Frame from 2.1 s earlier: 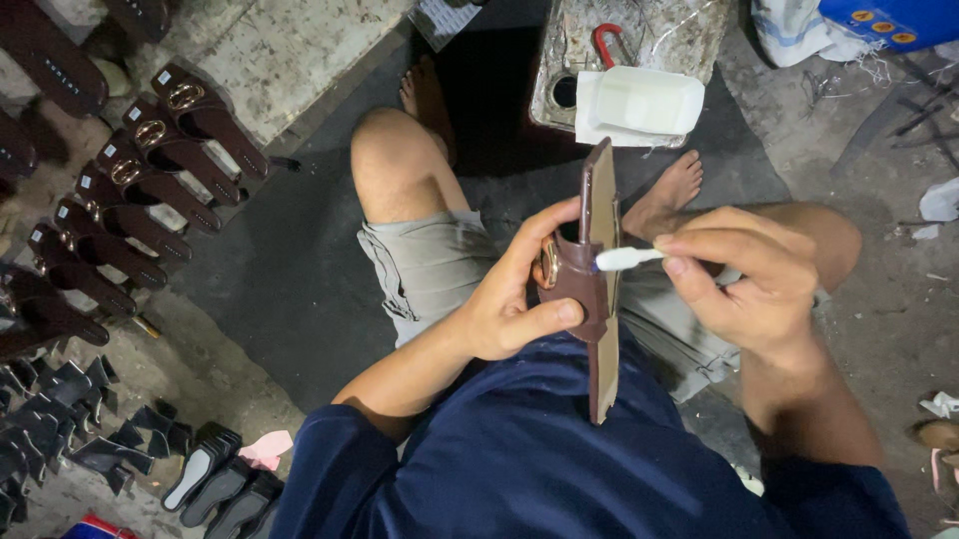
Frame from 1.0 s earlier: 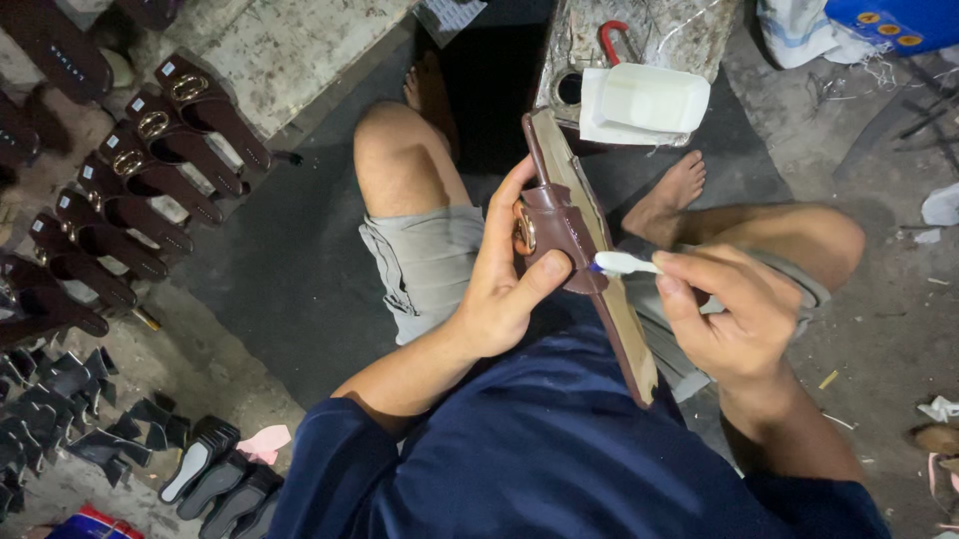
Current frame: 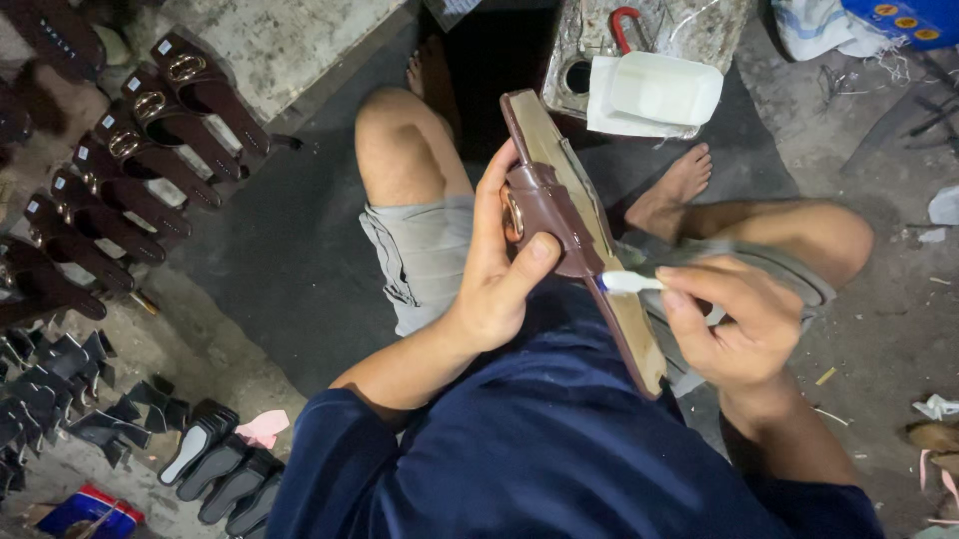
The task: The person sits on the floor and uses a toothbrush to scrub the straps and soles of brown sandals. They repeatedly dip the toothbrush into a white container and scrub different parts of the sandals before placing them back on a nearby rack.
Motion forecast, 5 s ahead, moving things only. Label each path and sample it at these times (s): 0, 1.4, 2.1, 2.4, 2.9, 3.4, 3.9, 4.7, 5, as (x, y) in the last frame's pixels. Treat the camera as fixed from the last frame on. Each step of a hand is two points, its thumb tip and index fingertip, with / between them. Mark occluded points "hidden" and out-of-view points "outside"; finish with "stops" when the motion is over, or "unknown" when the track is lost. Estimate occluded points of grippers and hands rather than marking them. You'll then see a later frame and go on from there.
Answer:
white toothbrush with blue bristles: (662, 284) (660, 349) (709, 173) (695, 104) (744, 175) (633, 246) (632, 285) (659, 269) (703, 170)
brown sandal with gold buckle: (575, 243) (575, 209) (606, 200) (544, 203) (533, 201) (579, 230) (570, 208) (591, 204) (610, 234)
left hand: (549, 242)/(513, 146) (516, 180)/(514, 140) (578, 231)/(567, 168) (563, 234)/(519, 166) (552, 220)/(515, 190) (579, 236)/(562, 251) (568, 218)/(559, 211) (588, 246)/(575, 179) (578, 281)/(605, 201)
right hand: (668, 280)/(675, 268) (633, 306)/(670, 289) (684, 193)/(701, 180) (688, 105)/(680, 88) (718, 174)/(714, 164) (626, 252)/(629, 233) (625, 288)/(626, 274) (650, 266)/(658, 256) (703, 189)/(713, 165)

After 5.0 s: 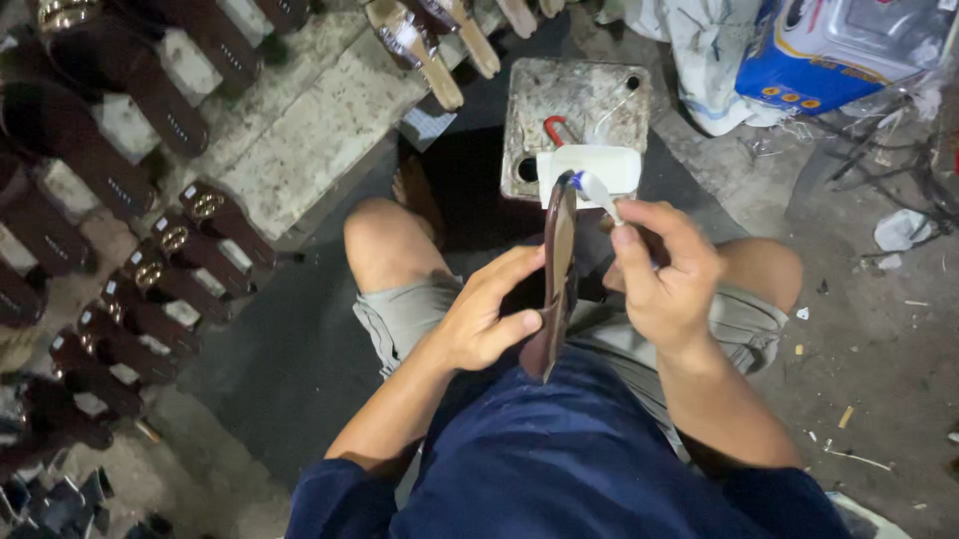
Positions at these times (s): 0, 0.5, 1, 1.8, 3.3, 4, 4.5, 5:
white toothbrush with blue bristles: (617, 219) (609, 235) (622, 196) (597, 274) (580, 162) (720, 200) (804, 223) (803, 217)
brown sandal with gold buckle: (556, 279) (552, 289) (553, 291) (559, 284) (526, 295) (519, 250) (372, 135) (383, 134)
left hand: (537, 322)/(547, 252) (528, 324)/(542, 242) (516, 325)/(540, 240) (510, 311)/(524, 230) (554, 310)/(466, 277) (505, 259)/(508, 185) (372, 156)/(331, 114) (373, 139)/(333, 103)
right hand: (621, 233)/(623, 214) (606, 238)/(608, 229) (630, 207)/(633, 197) (598, 271)/(603, 263) (609, 219)/(547, 215) (607, 174)/(583, 186) (803, 191)/(784, 207) (786, 187)/(766, 210)

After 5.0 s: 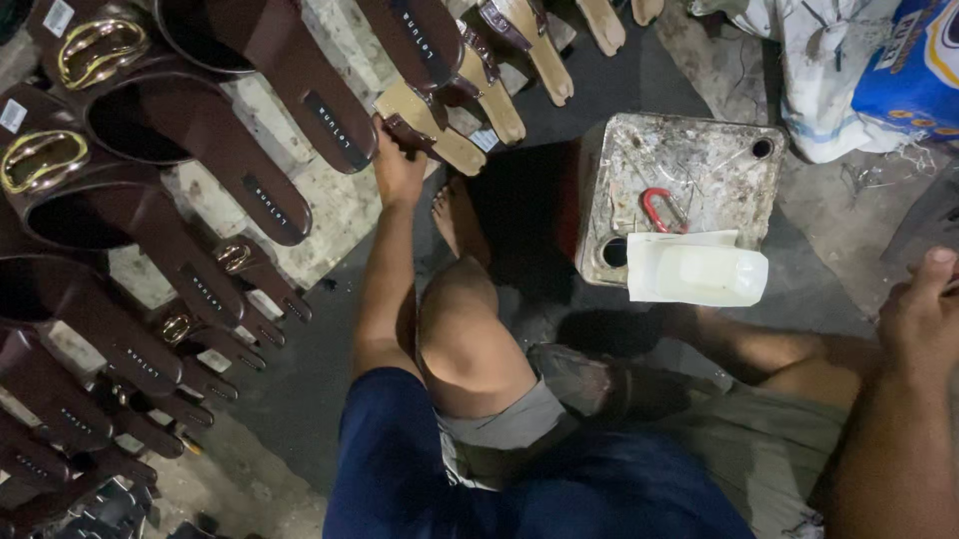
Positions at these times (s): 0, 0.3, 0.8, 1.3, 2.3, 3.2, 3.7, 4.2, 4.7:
white toothbrush with blue bristles: (958, 281) outside (955, 267) (900, 234) (884, 258) (925, 394) (951, 480) (671, 431) (768, 448)
brown sandal with gold buckle: (429, 129) (434, 126) (431, 132) (541, 250) stops
brown sandal with gold buckle: (262, 275) (262, 275) (262, 275) (262, 275) (262, 275) (262, 275) (284, 328) (371, 337) (666, 323)
left hand: (424, 146)/(377, 106) (432, 148)/(392, 107) (432, 156)/(371, 101) (584, 409)/(588, 379) (606, 414)/(607, 393) (667, 397)/(675, 371) (306, 365)/(319, 344) (420, 449)/(433, 441) (650, 461)/(657, 445)
right hand: (947, 249)/(908, 265) (946, 239)/(935, 257) (928, 253)/(931, 261) (874, 245)/(884, 239) (875, 280)/(877, 274) (930, 372)/(937, 356) (931, 498)/(920, 487) (636, 474)/(648, 465) (692, 515)/(717, 471)

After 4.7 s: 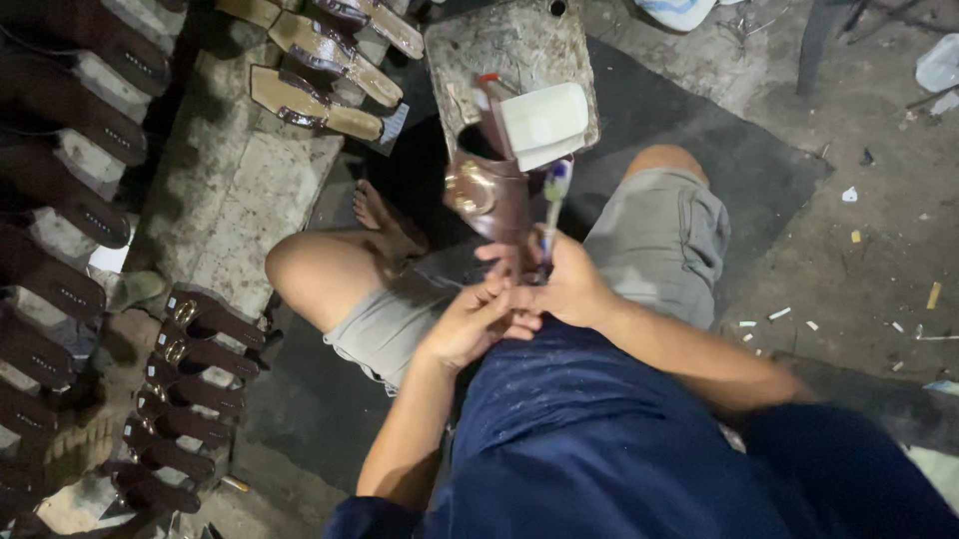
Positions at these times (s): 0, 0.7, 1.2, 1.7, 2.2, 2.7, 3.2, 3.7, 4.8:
white toothbrush with blue bristles: (551, 217) (579, 108) (583, 96) (559, 249) (550, 249) (559, 261) (562, 269) (565, 262) (580, 263)
brown sandal with gold buckle: (494, 180) (484, 266) (465, 249) (507, 233) (500, 229) (517, 237) (539, 267) (552, 272) (591, 285)
left hand: (504, 297)/(527, 294) (438, 277)/(414, 230) (489, 270)/(411, 226) (522, 273)/(475, 261) (527, 280)/(478, 270) (532, 293)/(480, 277) (544, 323)/(460, 265) (551, 339)/(469, 259) (529, 350)/(484, 232)
right hand: (505, 301)/(528, 261) (593, 119)/(589, 103) (594, 101)/(587, 90) (566, 258)/(557, 244) (560, 255)/(552, 242) (561, 265)/(556, 254) (564, 267)/(562, 259) (571, 261)/(571, 251) (585, 257)/(585, 246)

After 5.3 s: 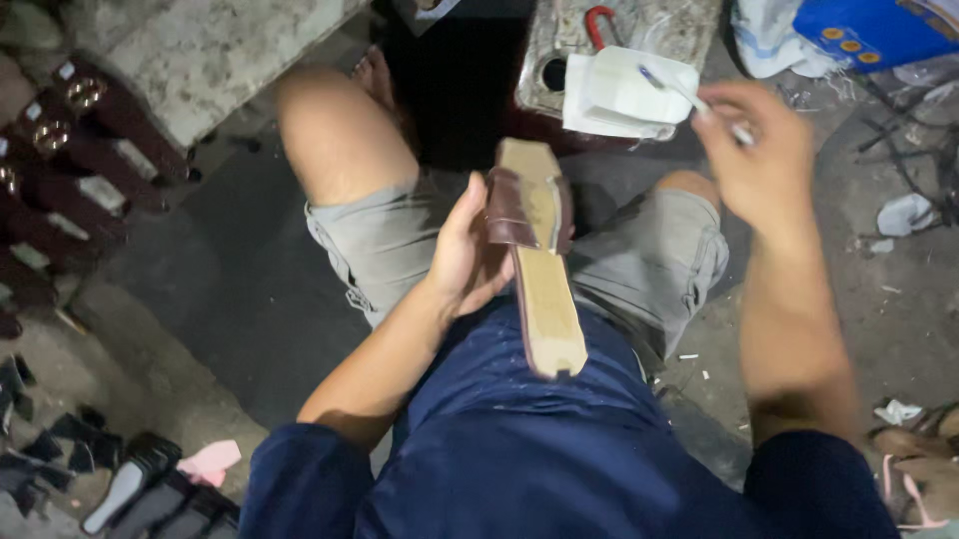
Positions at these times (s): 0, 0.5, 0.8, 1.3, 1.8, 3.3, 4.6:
white toothbrush with blue bristles: (698, 103) (709, 98) (643, 231) (632, 262) (635, 272) (653, 250) (644, 277)
brown sandal with gold buckle: (536, 252) (523, 245) (561, 263) (571, 270) (570, 279) (589, 283) (566, 261)
left hand: (473, 174)/(550, 183) (480, 203)/(501, 160) (529, 237)/(534, 163) (545, 254)/(540, 172) (546, 276)/(538, 186) (572, 307)/(549, 202) (535, 258)/(491, 170)
right hand: (707, 127)/(708, 108) (707, 115)/(702, 106) (645, 235)/(644, 218) (640, 255)/(647, 249) (644, 263)/(652, 258) (661, 250)/(672, 242) (649, 271)/(664, 267)

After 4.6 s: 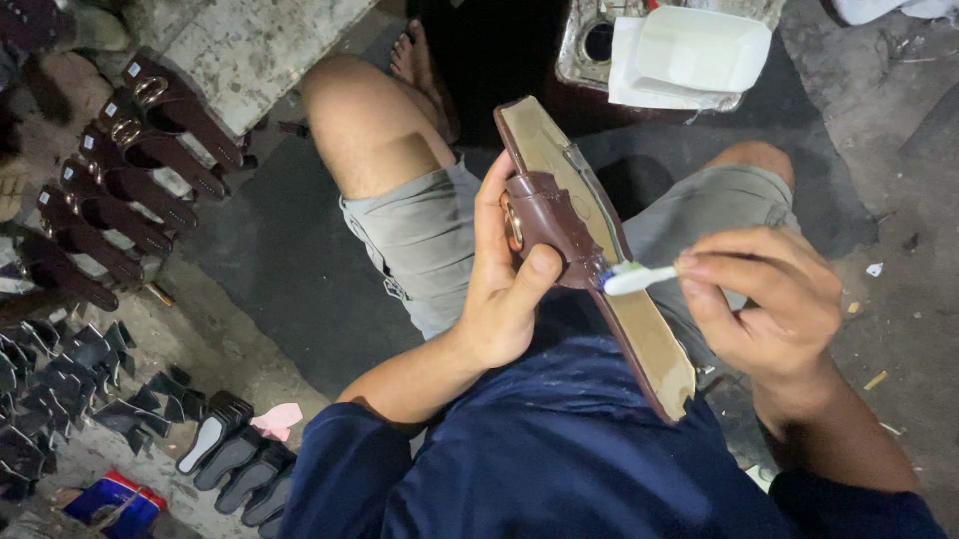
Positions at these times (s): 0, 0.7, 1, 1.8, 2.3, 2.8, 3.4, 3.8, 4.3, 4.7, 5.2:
white toothbrush with blue bristles: (674, 271) (669, 268) (672, 264) (714, 341) (741, 268) (787, 67) (809, 135) (646, 238) (640, 275) (652, 285) (668, 250)
brown sandal with gold buckle: (586, 255) (577, 244) (578, 244) (574, 213) (654, 204) (554, 188) (538, 209) (581, 237) (576, 217) (576, 207) (602, 228)
left hand: (548, 254)/(507, 156) (541, 248)/(497, 153) (544, 245)/(498, 158) (502, 175)/(492, 128) (625, 234)/(628, 161) (590, 235)/(540, 148) (559, 215)/(518, 184) (594, 241)/(564, 241) (578, 214)/(562, 204) (574, 208)/(562, 189) (600, 257)/(591, 199)
right hand: (681, 264)/(697, 261) (685, 267)/(690, 255) (683, 260)/(692, 255) (659, 347)/(698, 290) (700, 243)/(728, 233) (788, 93)/(785, 70) (784, 140)/(786, 126) (645, 247)/(643, 227) (647, 278)/(648, 265) (655, 283)/(662, 274) (674, 259)/(678, 245)

